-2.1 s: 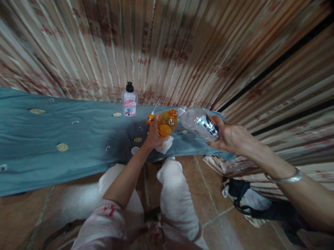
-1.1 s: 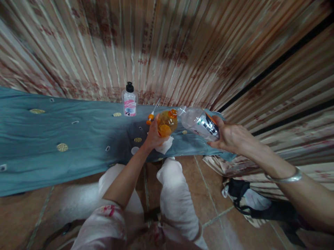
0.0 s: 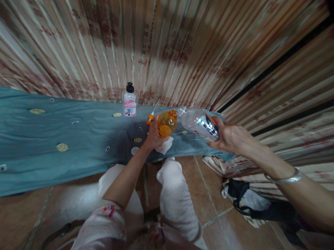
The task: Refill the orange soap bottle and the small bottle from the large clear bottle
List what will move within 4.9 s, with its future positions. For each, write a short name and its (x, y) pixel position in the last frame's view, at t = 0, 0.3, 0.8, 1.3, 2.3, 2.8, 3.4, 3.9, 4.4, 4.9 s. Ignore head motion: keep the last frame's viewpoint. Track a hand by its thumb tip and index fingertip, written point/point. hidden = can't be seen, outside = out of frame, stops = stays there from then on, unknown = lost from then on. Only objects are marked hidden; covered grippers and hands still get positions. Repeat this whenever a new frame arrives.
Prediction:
right hand: (210, 140)/(212, 121) (210, 140)/(212, 122) (210, 140)/(212, 122) (210, 140)/(212, 121) (207, 140)/(208, 120) stops

